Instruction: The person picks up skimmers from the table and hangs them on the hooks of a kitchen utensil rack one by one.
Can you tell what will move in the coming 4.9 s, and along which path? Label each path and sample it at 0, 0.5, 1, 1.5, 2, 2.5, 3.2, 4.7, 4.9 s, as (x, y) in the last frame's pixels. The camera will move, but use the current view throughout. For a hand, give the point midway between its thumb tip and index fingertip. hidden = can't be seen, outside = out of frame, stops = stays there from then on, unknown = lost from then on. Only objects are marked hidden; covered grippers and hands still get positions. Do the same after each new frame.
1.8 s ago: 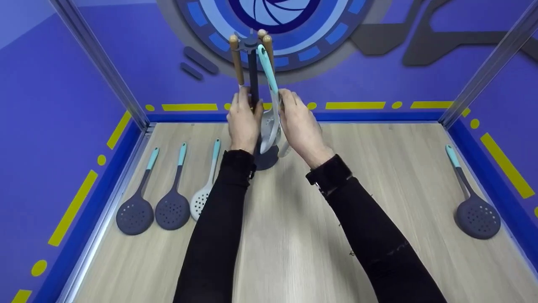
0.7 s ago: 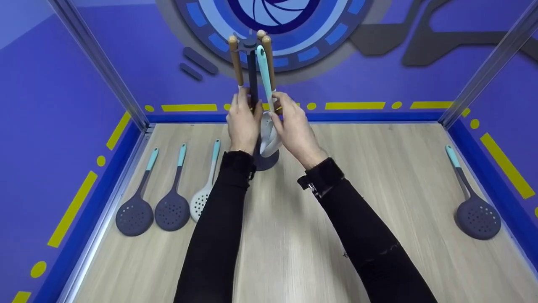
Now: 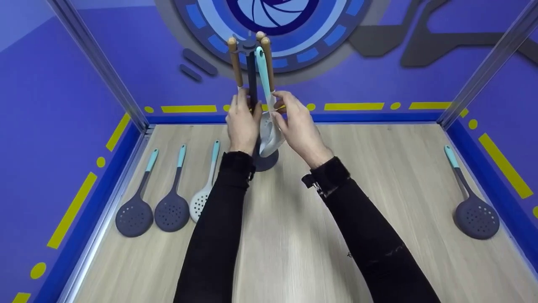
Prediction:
right hand: (275, 106) (284, 109) (305, 109) (324, 107) (344, 112) (361, 118) (379, 124) (424, 141) (431, 145)

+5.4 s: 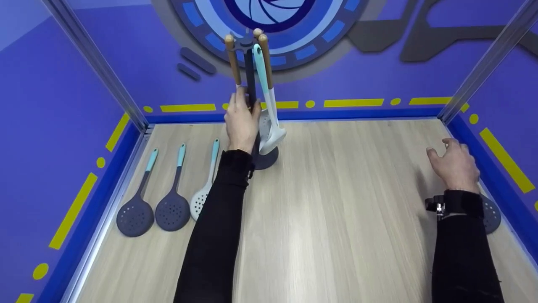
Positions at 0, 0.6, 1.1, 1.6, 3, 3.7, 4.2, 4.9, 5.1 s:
dark gray skimmer with teal handle: (473, 190) (473, 190) (473, 190) (471, 188) (462, 184) (454, 174) (442, 163) (421, 149) (413, 147)
right hand: (439, 146) (447, 156) (452, 170) (454, 174) (454, 178) (448, 166) (439, 154) (419, 144) (412, 142)

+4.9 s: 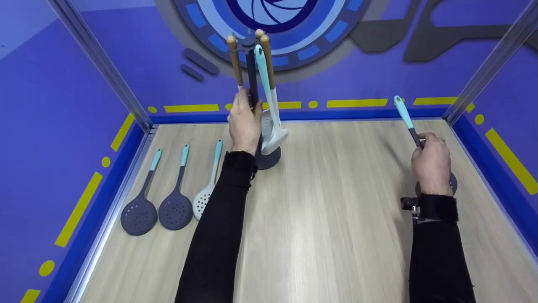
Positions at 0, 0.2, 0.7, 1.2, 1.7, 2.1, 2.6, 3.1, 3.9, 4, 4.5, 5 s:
dark gray skimmer with teal handle: (424, 150) (416, 147) (399, 146) (383, 144) (371, 143) (364, 143) (356, 142) (349, 142) (334, 144) (331, 145) (322, 147) (316, 151)
left hand: (259, 99) (260, 99) (260, 99) (259, 99) (258, 102) (258, 106) (258, 110) (260, 114) (274, 123) (276, 124) (286, 129) (292, 130)
right hand: (422, 144) (416, 142) (399, 142) (385, 140) (370, 139) (364, 139) (355, 139) (348, 140) (333, 143) (331, 144) (322, 147) (316, 150)

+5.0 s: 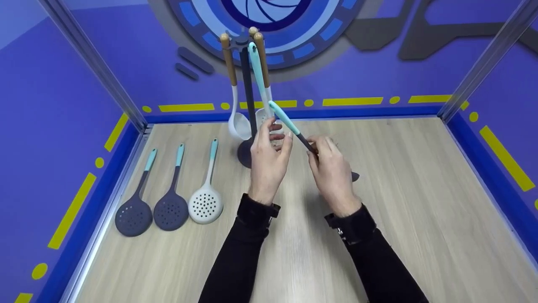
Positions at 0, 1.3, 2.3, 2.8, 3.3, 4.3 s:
dark gray skimmer with teal handle: (312, 150) (299, 150) (278, 142) (269, 134) (260, 126) (244, 110)
left hand: (287, 129) (293, 133) (284, 124) (275, 117) (266, 109) (251, 91)
right hand: (312, 149) (302, 154) (306, 151) (313, 150) (321, 153) (336, 157)

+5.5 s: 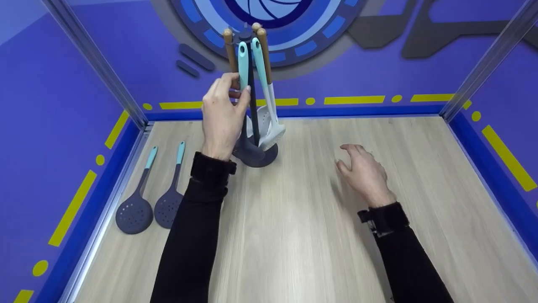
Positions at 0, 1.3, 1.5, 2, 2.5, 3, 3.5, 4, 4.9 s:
left hand: (249, 86) (252, 85) (253, 86) (252, 90) (246, 100) (238, 114) (232, 127) (230, 143) (223, 163)
right hand: (342, 156) (340, 157) (340, 158) (336, 158) (332, 158) (328, 160) (322, 162) (312, 168) (299, 177)

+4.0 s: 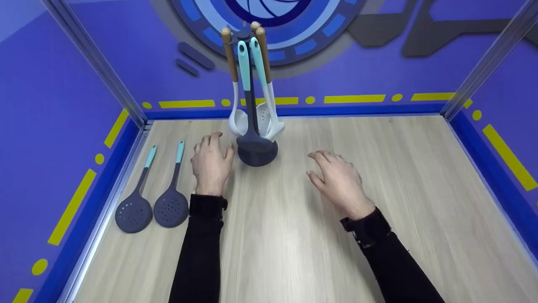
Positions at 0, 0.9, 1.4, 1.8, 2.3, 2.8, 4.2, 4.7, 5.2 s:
white skimmer with teal handle: hidden (208, 177) (208, 177) (207, 177) (207, 175) (209, 164) (201, 145) (206, 142) (209, 133)
left hand: (229, 142) (223, 162) (223, 168) (222, 168) (219, 166) (217, 160) (205, 146) (211, 143) (213, 136)
right hand: (312, 167) (299, 176) (299, 176) (301, 174) (303, 172) (307, 169) (316, 163) (315, 164) (318, 161)

